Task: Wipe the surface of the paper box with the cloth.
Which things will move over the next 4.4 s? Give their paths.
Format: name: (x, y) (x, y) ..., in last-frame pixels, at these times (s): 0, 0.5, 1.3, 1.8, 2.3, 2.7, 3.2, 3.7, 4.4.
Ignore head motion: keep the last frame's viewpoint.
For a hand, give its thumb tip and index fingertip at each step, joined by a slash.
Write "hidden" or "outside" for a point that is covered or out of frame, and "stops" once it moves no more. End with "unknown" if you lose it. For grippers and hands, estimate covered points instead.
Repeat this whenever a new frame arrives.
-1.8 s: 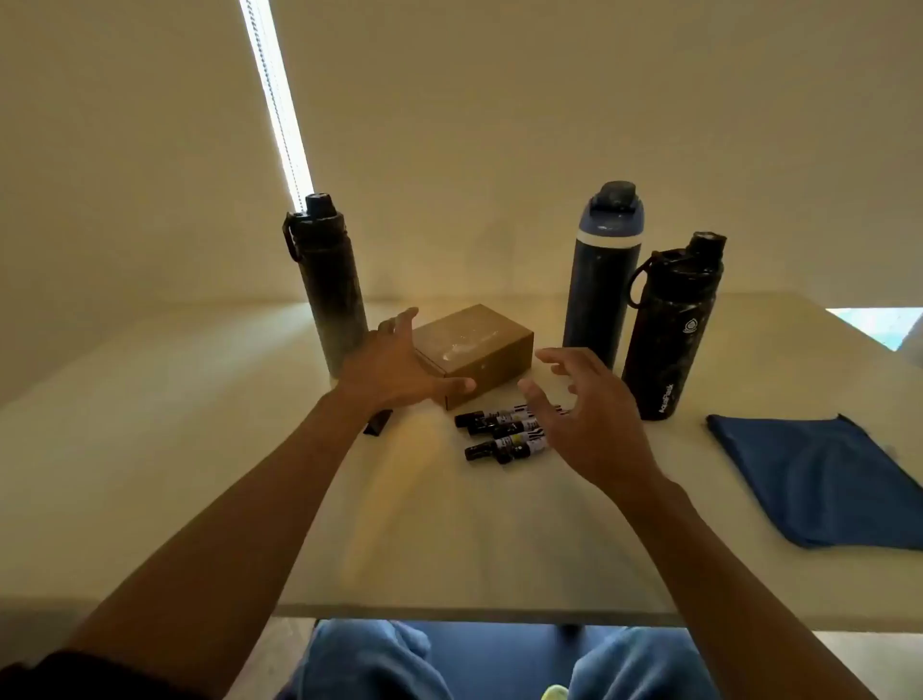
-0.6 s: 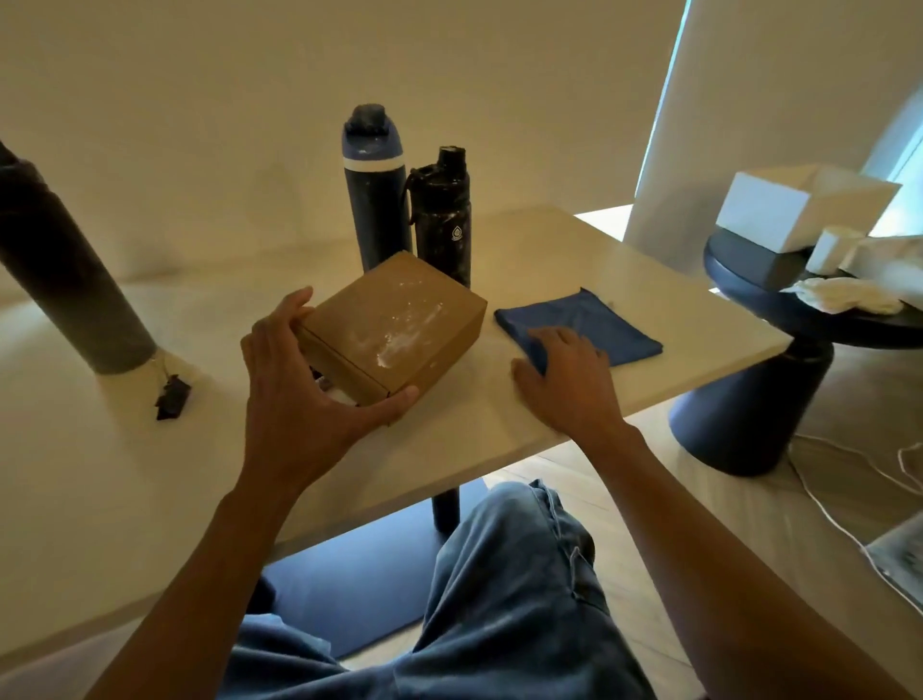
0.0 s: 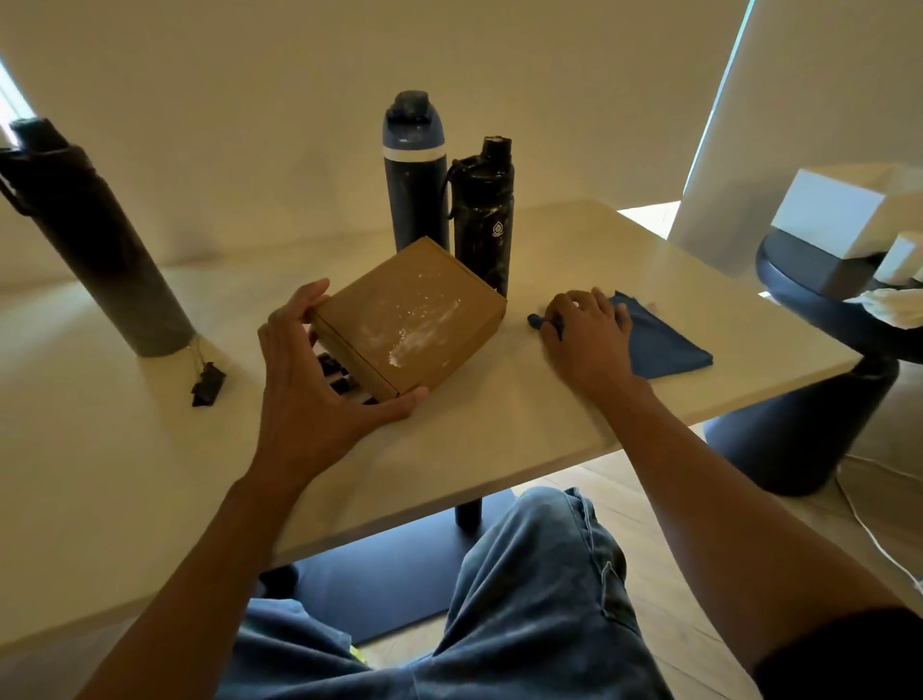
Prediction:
brown cardboard box: (408, 319) (351, 307) (369, 312) (362, 304) (356, 303) (305, 288) (242, 245) (247, 219) (279, 209)
blue cloth: (645, 341) (588, 354) (529, 378) (526, 374) (525, 379) (488, 368) (453, 336) (430, 325) (476, 315)
left hand: (421, 402)/(327, 289) (369, 386)/(264, 287) (378, 390)/(287, 291) (375, 384)/(283, 284) (364, 381)/(271, 286) (321, 370)/(214, 275) (258, 332)/(143, 236) (274, 302)/(143, 211) (206, 235)/(157, 189)
right hand: (549, 322)/(552, 323) (500, 319)/(503, 320) (526, 323)/(537, 321) (524, 320)/(527, 306) (497, 322)/(505, 322) (433, 268)/(429, 272) (340, 218)/(340, 223) (353, 197)/(358, 199) (381, 204)/(379, 202)

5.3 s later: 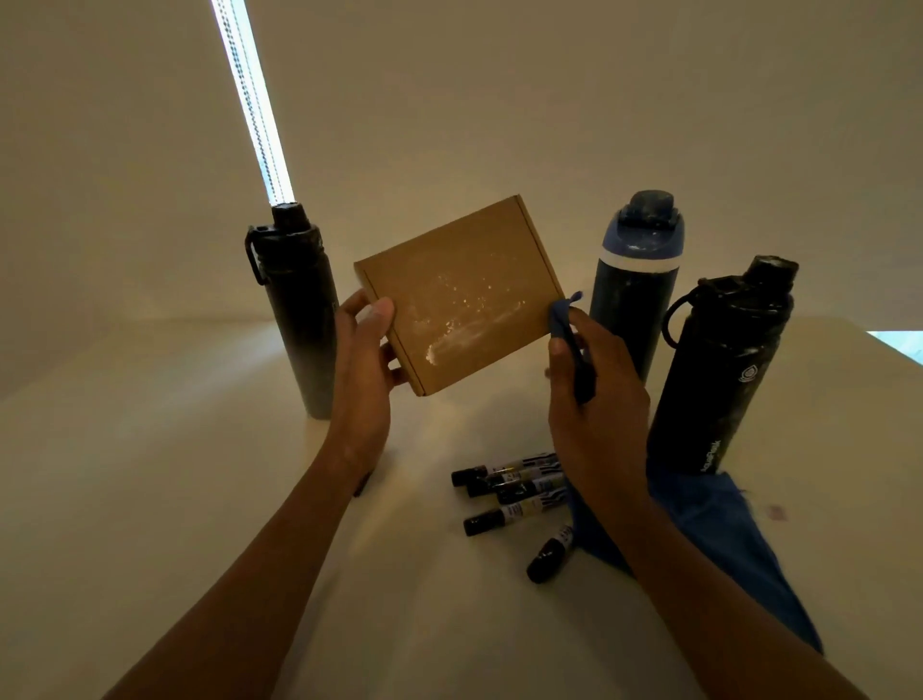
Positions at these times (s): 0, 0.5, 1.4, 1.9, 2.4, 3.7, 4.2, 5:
brown cardboard box: (460, 294) (437, 295) (441, 311) (445, 314) (443, 306) (466, 315) (455, 317) (453, 322)
blue cloth: (699, 531) (678, 518) (672, 510) (676, 512) (665, 535) (679, 530) (674, 511) (623, 542)
left hand: (384, 308)/(380, 294) (358, 311)/(356, 298) (362, 322)/(367, 310) (369, 329)/(368, 316) (368, 329)/(366, 313) (391, 334)/(387, 321) stops
right hand: (560, 344)/(573, 311) (507, 381)/(503, 357) (567, 365)/(567, 341) (559, 360)/(559, 325) (473, 428)/(457, 408) (509, 405)/(484, 362) (563, 372)/(553, 325) (563, 370)/(560, 323)

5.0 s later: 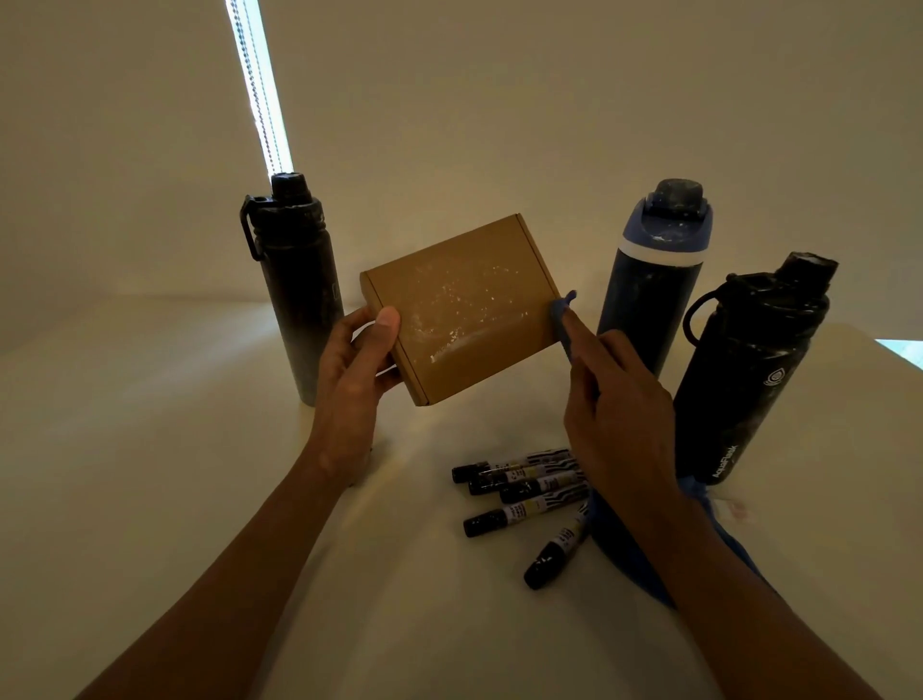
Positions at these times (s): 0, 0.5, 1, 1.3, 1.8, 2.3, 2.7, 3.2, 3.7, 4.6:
blue cloth: (635, 548) (680, 537) (681, 544) (687, 539) (560, 490) (559, 488) (686, 541) (681, 545) (572, 517) (574, 515)
right hand: (577, 364)/(575, 314) (435, 432)/(426, 389) (477, 398)/(477, 379) (492, 377)/(509, 370) (525, 365)/(528, 373) (543, 357)/(536, 358) (486, 391)/(491, 362) (470, 424)/(465, 371) (481, 409)/(497, 406) (506, 424)/(512, 414)

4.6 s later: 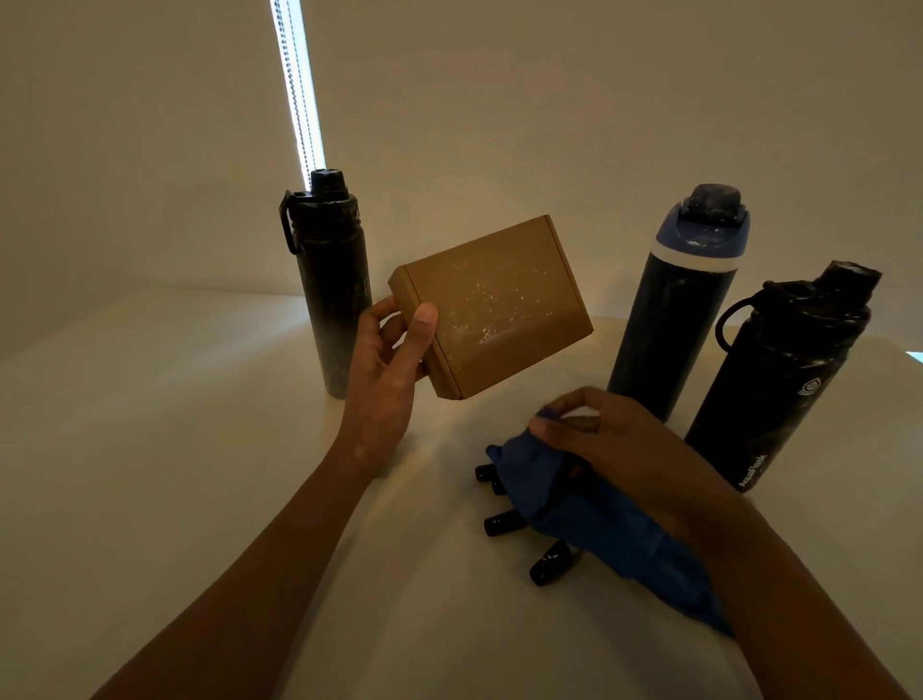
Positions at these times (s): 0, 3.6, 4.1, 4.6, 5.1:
blue cloth: (598, 517) (632, 489) (586, 492) (586, 476) (633, 488)
left hand: (429, 315)/(409, 295) (419, 309)/(404, 298) (412, 306)/(405, 297) (418, 306)/(411, 294) (424, 312)/(412, 295)
right hand: (533, 423)/(538, 414) (485, 414)/(480, 350) (580, 354)/(592, 329) (580, 344)/(594, 343) (473, 417)/(480, 369)

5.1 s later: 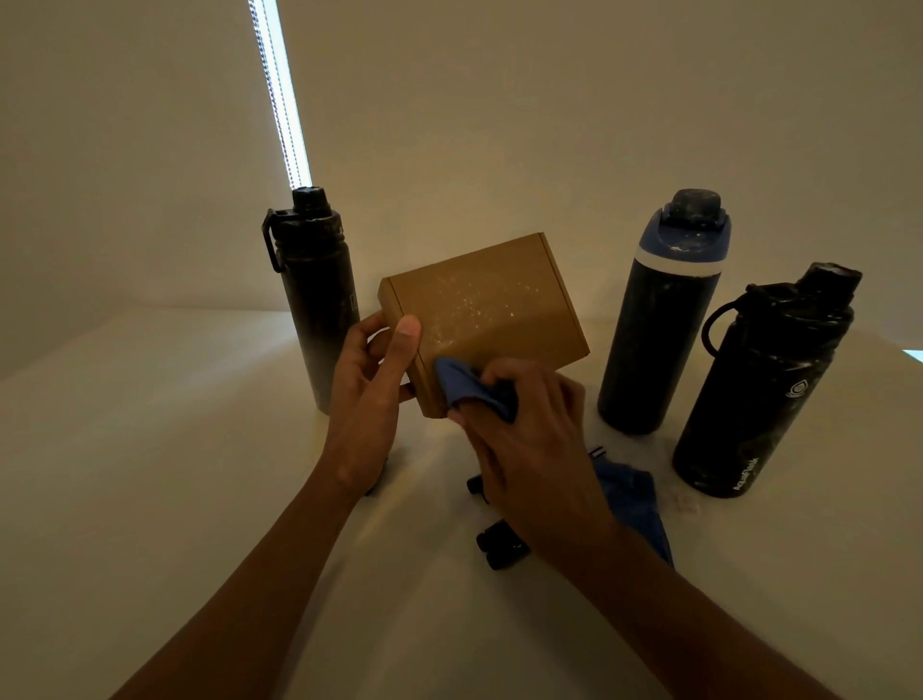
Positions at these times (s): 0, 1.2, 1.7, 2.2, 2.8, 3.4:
brown cardboard box: (483, 320) (472, 346) (467, 355) (471, 363) (476, 368) (481, 374)
blue cloth: (623, 498) hidden hidden (587, 524) stops
left hand: (407, 327)/(397, 310) (380, 319)/(407, 308) (380, 317)/(405, 304) (386, 318)/(408, 307) (394, 320)/(419, 311) (403, 325)/(424, 312)

